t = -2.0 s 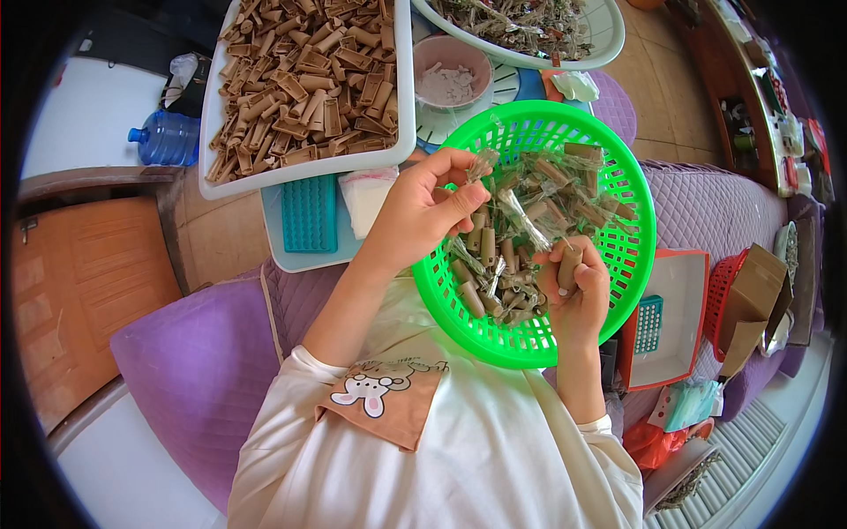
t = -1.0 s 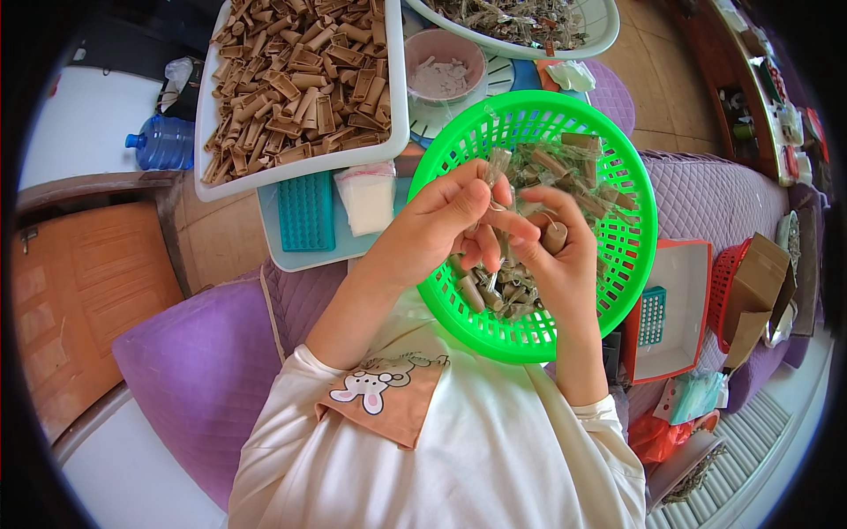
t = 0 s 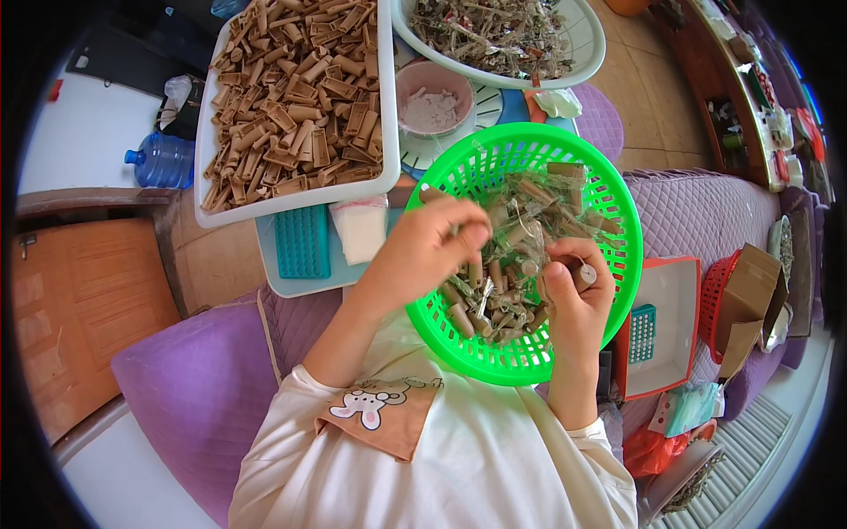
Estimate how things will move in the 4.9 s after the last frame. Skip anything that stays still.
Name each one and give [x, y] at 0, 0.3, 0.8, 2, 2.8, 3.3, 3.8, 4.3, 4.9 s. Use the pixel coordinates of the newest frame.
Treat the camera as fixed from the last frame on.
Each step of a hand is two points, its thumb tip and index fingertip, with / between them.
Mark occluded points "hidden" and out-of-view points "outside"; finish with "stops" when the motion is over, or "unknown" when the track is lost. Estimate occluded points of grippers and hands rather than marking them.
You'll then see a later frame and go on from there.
brown plastic tube: [582, 275] [582, 271] [555, 268] [518, 248] [523, 242] [488, 237] [527, 245] [514, 250] [510, 251]
small clear-wrapped metal part: [472, 215] [477, 226] [485, 244] [482, 245] [492, 232] [461, 221] hidden hidden hidden
left hand: [482, 227]/[481, 233] [496, 289]/[483, 269] [496, 252]/[490, 244] [505, 257]/[487, 250] [495, 245]/[487, 211] [459, 225]/[469, 213] [365, 233]/[353, 206] [371, 232]/[366, 221] [368, 230]/[351, 206]
right hand: [546, 264]/[551, 250] [544, 261]/[552, 239] [558, 253]/[563, 241] [530, 260]/[527, 239] [515, 265]/[535, 234] [493, 263]/[500, 229] [529, 263]/[533, 232] [516, 267]/[520, 236] [513, 266]/[515, 236]

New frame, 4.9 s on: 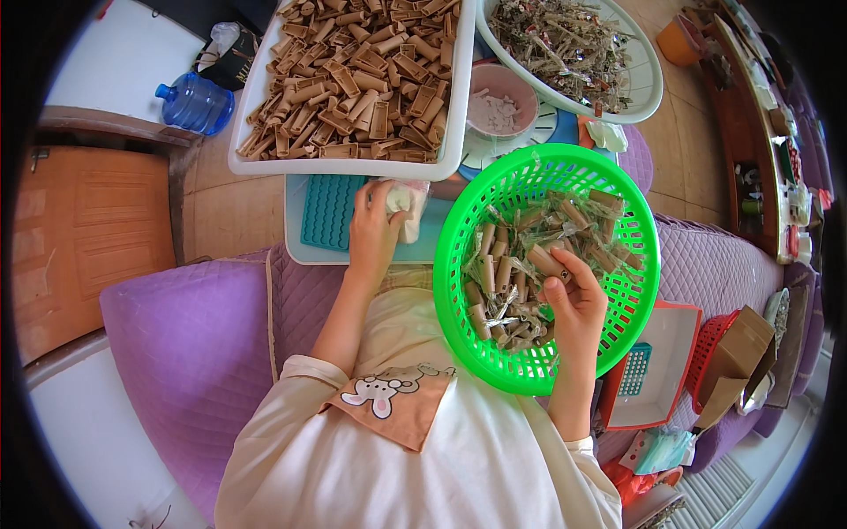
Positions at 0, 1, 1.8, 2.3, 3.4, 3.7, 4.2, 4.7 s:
brown plastic tube: [547, 263] [539, 251] [537, 255] [607, 226] [594, 228] [584, 249] [574, 238] [602, 213]
small clear plastic bag: hidden [388, 211] [399, 200] [430, 203] [557, 219] [575, 245] [568, 253] [603, 235]
left hand: [402, 213]/[392, 185] [375, 217]/[370, 204] [388, 210]/[385, 199] [427, 219]/[429, 194] [563, 238]/[567, 204] [561, 264]/[575, 211] [562, 249]/[568, 184] [596, 234]/[596, 183]
right hand: [547, 277]/[553, 250] [541, 266]/[551, 240] [534, 270]/[548, 247] [604, 244]/[621, 221] [606, 253]/[621, 209] [592, 268]/[609, 252] [574, 265]/[578, 241] [627, 238]/[624, 194]

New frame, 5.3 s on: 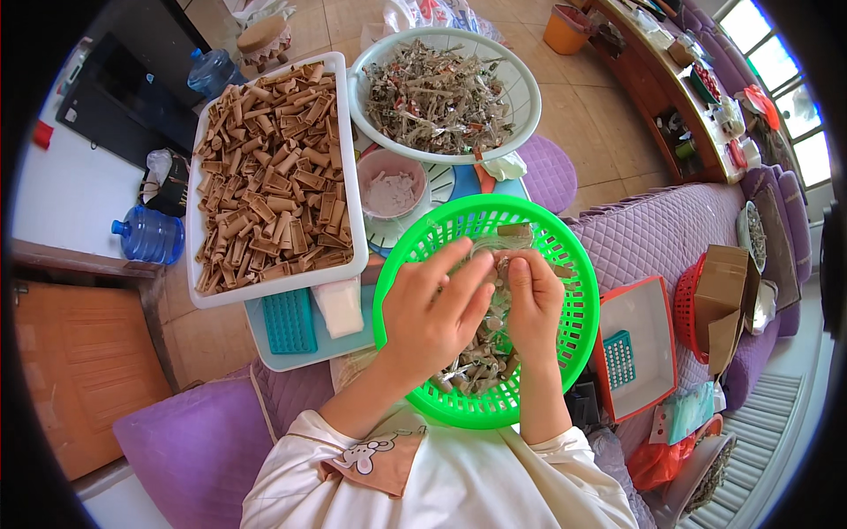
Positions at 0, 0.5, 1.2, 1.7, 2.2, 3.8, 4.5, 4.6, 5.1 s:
brown plastic tube: [503, 266] hidden hidden [479, 341] [526, 332] hidden hidden hidden hidden
small clear plastic bag: [498, 284] [496, 293] [494, 305] [485, 337] [526, 329] hidden hidden hidden hidden
brown plastic tube: hidden hidden hidden hidden hidden [519, 382] [478, 365] [472, 362] [437, 347]
left hand: [482, 285]/[483, 253] [473, 275]/[482, 264] [472, 289]/[466, 294] [466, 313]/[450, 310] [448, 366]/[441, 362] [451, 342]/[447, 341] [468, 377]/[447, 363] [469, 373]/[448, 362] [450, 359]/[443, 370]
right hand: [511, 259]/[499, 250] [493, 283]/[487, 271] [515, 283]/[500, 277] [498, 292]/[494, 294] [537, 293]/[557, 317] [535, 361]/[528, 352] [477, 346]/[472, 347] [473, 345]/[469, 344] [466, 348]/[476, 339]

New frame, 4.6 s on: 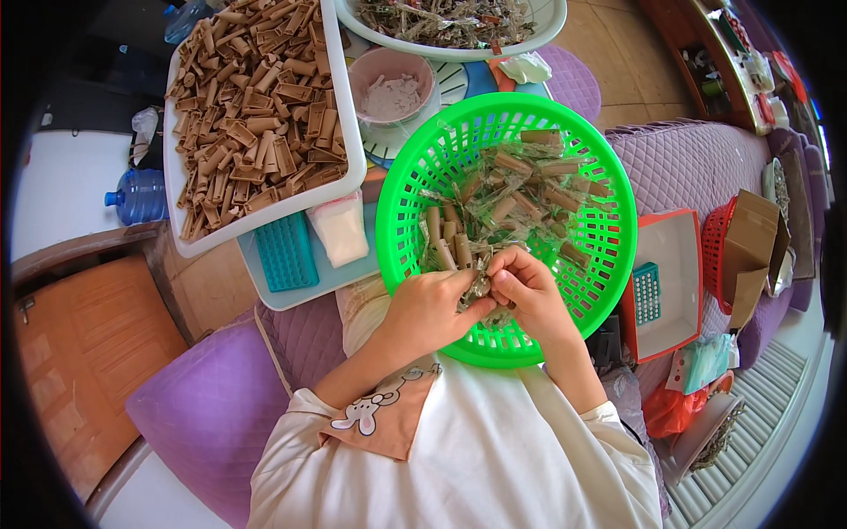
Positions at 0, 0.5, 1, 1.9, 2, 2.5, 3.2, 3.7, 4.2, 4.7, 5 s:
brown plastic tube: [495, 292] [454, 274] [465, 281] [438, 260] [431, 281] [437, 280] [504, 224] [492, 233] [487, 237] [458, 239] [449, 227]
small clear-wrapped metal part: [482, 276] [480, 268] [521, 256] [506, 309] [468, 340] [426, 262] [501, 206] [487, 209] [469, 214] [447, 220] [434, 210]
small clear plastic bag: hidden hidden hidden hidden hidden hidden hidden hidden hidden [384, 224] [406, 240]
left hand: [490, 304]/[466, 290] [470, 289]/[461, 301] [468, 291]/[461, 303] [414, 256]/[437, 259] [409, 259]/[435, 264] [450, 290]/[412, 240] [354, 231]/[332, 211] [350, 237]/[343, 228] [344, 235]/[338, 222] [381, 255]/[353, 225] [410, 263]/[376, 230]
right hand: [496, 271]/[491, 269] [487, 274]/[498, 263] [496, 275]/[503, 221] [526, 288]/[520, 289] [500, 313]/[496, 313] [471, 261]/[461, 248] [520, 235]/[513, 211] [510, 236]/[503, 217] [504, 242]/[501, 219] [474, 253]/[480, 219] [464, 240]/[468, 211]

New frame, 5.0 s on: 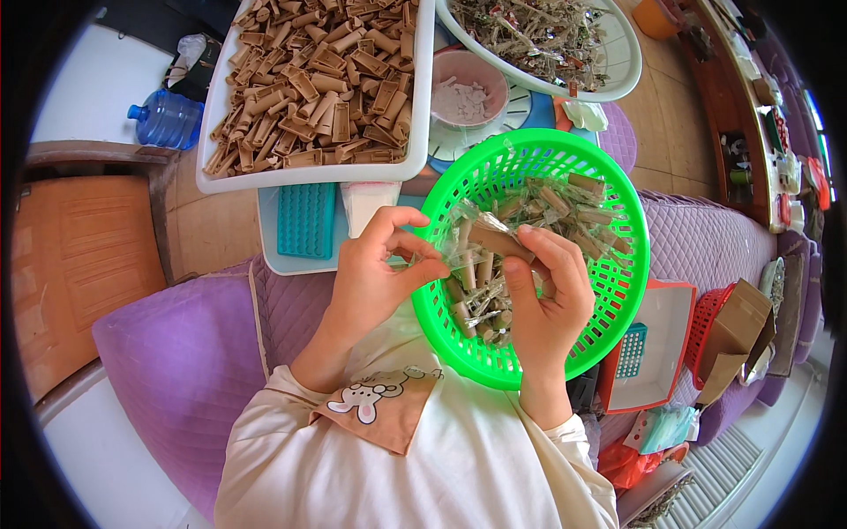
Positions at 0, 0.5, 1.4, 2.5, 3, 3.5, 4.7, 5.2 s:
brown plastic tube: [500, 242] [476, 253] [483, 276] [491, 281] hidden hidden [497, 257] [492, 254]
small clear-wrapped metal part: [491, 222] [473, 231] [482, 266] [484, 266] hidden hidden hidden hidden
small clear plastic bag: [447, 242] [436, 249] [476, 269] [479, 275] [484, 289] [484, 269] [504, 240] [490, 244]
left hand: [444, 264]/[421, 223] [462, 273]/[438, 205] [456, 303]/[423, 218] [480, 301]/[472, 233] [480, 275]/[487, 236] [481, 245]/[488, 211] [505, 271]/[497, 205] [499, 281]/[487, 227]
right hand: [509, 259]/[523, 233] [489, 264]/[498, 238] [501, 294]/[512, 280] [513, 280]/[516, 269] [504, 292]/[511, 283] [499, 264]/[507, 237] [517, 259]/[505, 249] [510, 267]/[492, 254]

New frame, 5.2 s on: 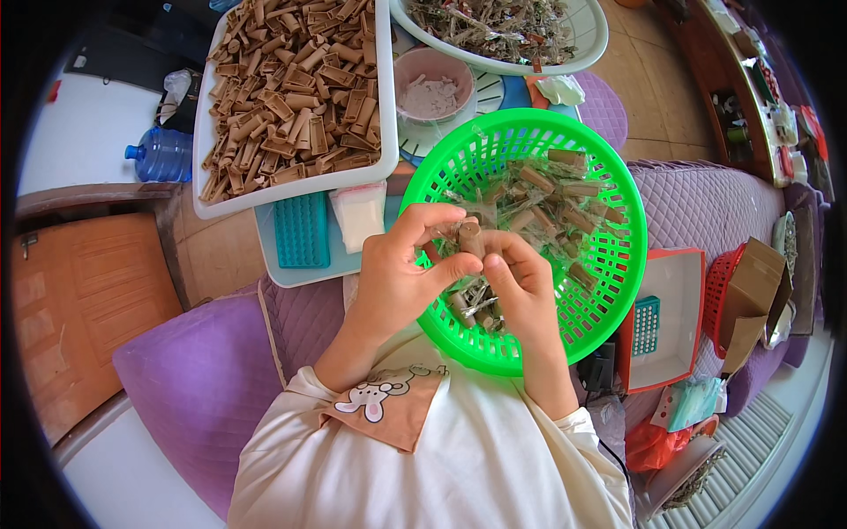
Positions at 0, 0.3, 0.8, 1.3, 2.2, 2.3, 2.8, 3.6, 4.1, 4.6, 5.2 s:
brown plastic tube: [470, 239] [476, 240] [488, 234] [498, 234] [518, 232] [525, 242] [519, 267] [510, 257] [516, 258] [519, 260] [502, 257]
small clear plastic bag: [466, 230] [476, 227] [490, 224] [505, 225] [514, 227] [519, 236] [518, 266] [515, 258] [521, 259] [522, 262] [503, 261]
left hand: [479, 265]/[459, 213] [484, 262]/[469, 223] [486, 256]/[476, 231] [504, 234]/[496, 199] [416, 190]/[415, 195] [446, 215]/[452, 224] [517, 237]/[506, 239] [507, 217]/[505, 218] [505, 222]/[510, 224] [502, 227]/[500, 239] [503, 231]/[502, 223]
right hand: [490, 250]/[473, 240] [487, 246]/[459, 232] [505, 231]/[474, 220] [513, 220]/[495, 205] [547, 216]/[527, 197] [557, 215]/[531, 194] [545, 248]/[524, 228] [544, 235]/[531, 217] [550, 241]/[545, 250] [546, 228]/[540, 251] [515, 231]/[516, 224]

